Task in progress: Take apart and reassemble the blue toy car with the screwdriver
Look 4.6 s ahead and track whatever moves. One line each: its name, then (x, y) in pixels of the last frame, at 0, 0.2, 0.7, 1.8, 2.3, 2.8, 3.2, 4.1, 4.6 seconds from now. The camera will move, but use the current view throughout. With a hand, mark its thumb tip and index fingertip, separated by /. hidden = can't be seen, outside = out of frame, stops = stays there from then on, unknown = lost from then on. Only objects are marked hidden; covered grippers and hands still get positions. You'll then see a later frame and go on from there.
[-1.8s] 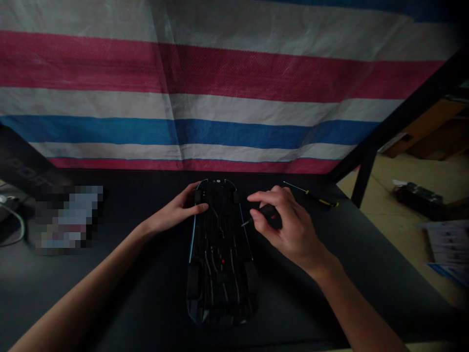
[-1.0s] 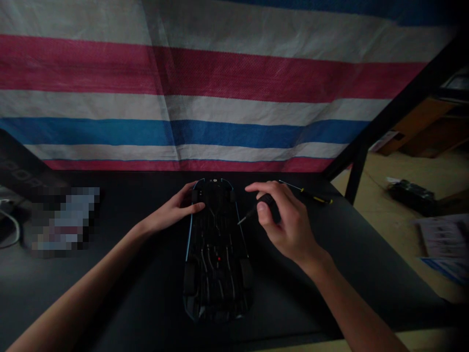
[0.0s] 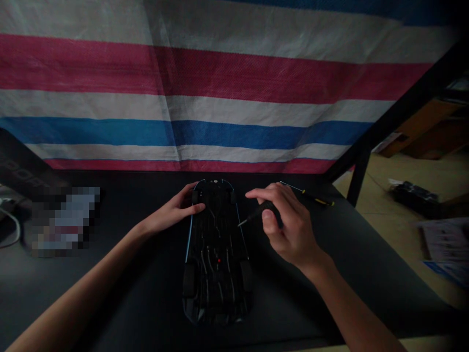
left hand: (205, 206)/(205, 182) (205, 207)/(206, 183) (205, 206)/(207, 183) (205, 207)/(206, 184) (205, 207)/(206, 183) (204, 206)/(205, 183) (205, 204)/(204, 179) (240, 240)/(239, 223) (241, 240)/(239, 224)
right hand: (261, 209)/(248, 200) (258, 206)/(249, 203) (258, 206)/(247, 200) (252, 210)/(245, 197) (252, 209)/(251, 205) (255, 209)/(251, 206) (258, 207)/(248, 199) (259, 200)/(251, 198) (259, 204)/(250, 202)

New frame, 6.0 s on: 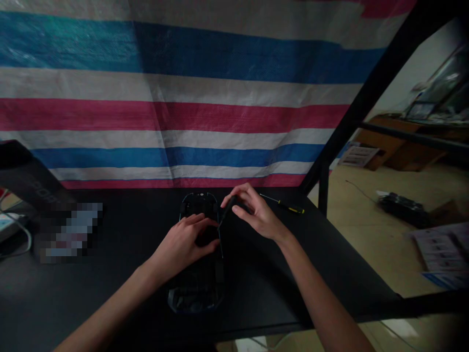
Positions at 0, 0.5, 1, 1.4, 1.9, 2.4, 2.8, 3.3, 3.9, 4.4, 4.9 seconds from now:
black-handled screwdriver: (228, 206) (233, 219) (222, 224) (220, 225) (222, 222) (223, 221) (224, 220) (225, 220) (226, 221) (228, 219) (247, 213)
left hand: (217, 242)/(218, 229) (217, 242)/(217, 234) (217, 240)/(216, 232) (217, 237)/(215, 232) (215, 231)/(215, 232) (215, 229)/(213, 234) (215, 225)/(212, 229) (214, 228)/(211, 231) (216, 224)/(216, 227) (216, 226)/(217, 229) (228, 220)/(234, 221)
right hand: (233, 207)/(233, 196) (229, 206)/(228, 202) (221, 218)/(218, 214) (221, 219)/(218, 214) (221, 219)/(218, 214) (221, 219)/(218, 214) (221, 219)/(218, 214) (221, 220)/(217, 212) (222, 219)/(218, 213) (226, 211)/(223, 206) (244, 200)/(241, 198)

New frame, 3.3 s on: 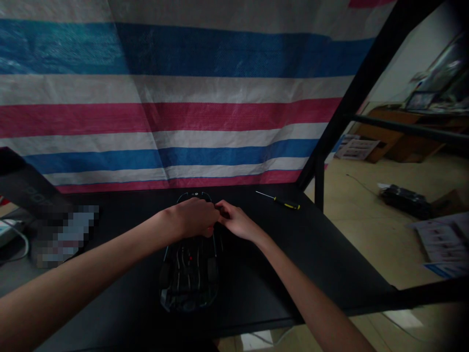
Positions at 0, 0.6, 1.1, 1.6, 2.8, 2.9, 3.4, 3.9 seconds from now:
black-handled screwdriver: (219, 219) (220, 220) (223, 218) (241, 211) (169, 211) (168, 210) (172, 214) (173, 215)
left hand: (208, 227)/(205, 230) (209, 224)/(209, 226) (209, 225)/(211, 228) (221, 218)/(228, 219) (178, 220)/(179, 198) stops
right hand: (215, 219)/(212, 211) (216, 218)/(213, 212) (220, 210)/(217, 205) (238, 198)/(235, 196) (161, 213)/(165, 217) (158, 215)/(161, 218) (164, 219)/(164, 221) (168, 218)/(164, 217)

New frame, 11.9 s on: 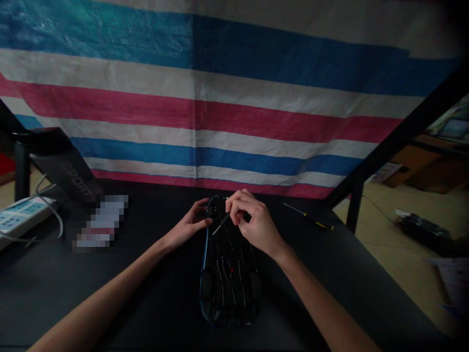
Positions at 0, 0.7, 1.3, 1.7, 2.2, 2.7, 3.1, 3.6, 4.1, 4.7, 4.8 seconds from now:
black-handled screwdriver: (227, 217) (271, 242) (268, 246) (268, 246) (268, 246) (268, 246) (268, 246) (268, 246) hidden hidden hidden
blue toy car body shell: (229, 259) (229, 259) (229, 259) (229, 259) (229, 259) (229, 259) (226, 263) (223, 265) (220, 265) (224, 262) (225, 262)
black toy car chassis: (229, 257) (229, 257) (229, 257) (229, 257) (229, 257) (229, 257) (231, 259) (231, 260) (228, 271) (271, 266) (275, 261)
right hand: (240, 215)/(240, 225) (258, 221)/(256, 225) (257, 222)/(253, 223) (255, 220)/(252, 220) (255, 210)/(261, 222) (242, 209)/(245, 201) (206, 209)/(223, 190) (205, 201)/(223, 188) (204, 232)/(213, 200) (272, 226)/(273, 233) (277, 226)/(276, 231)

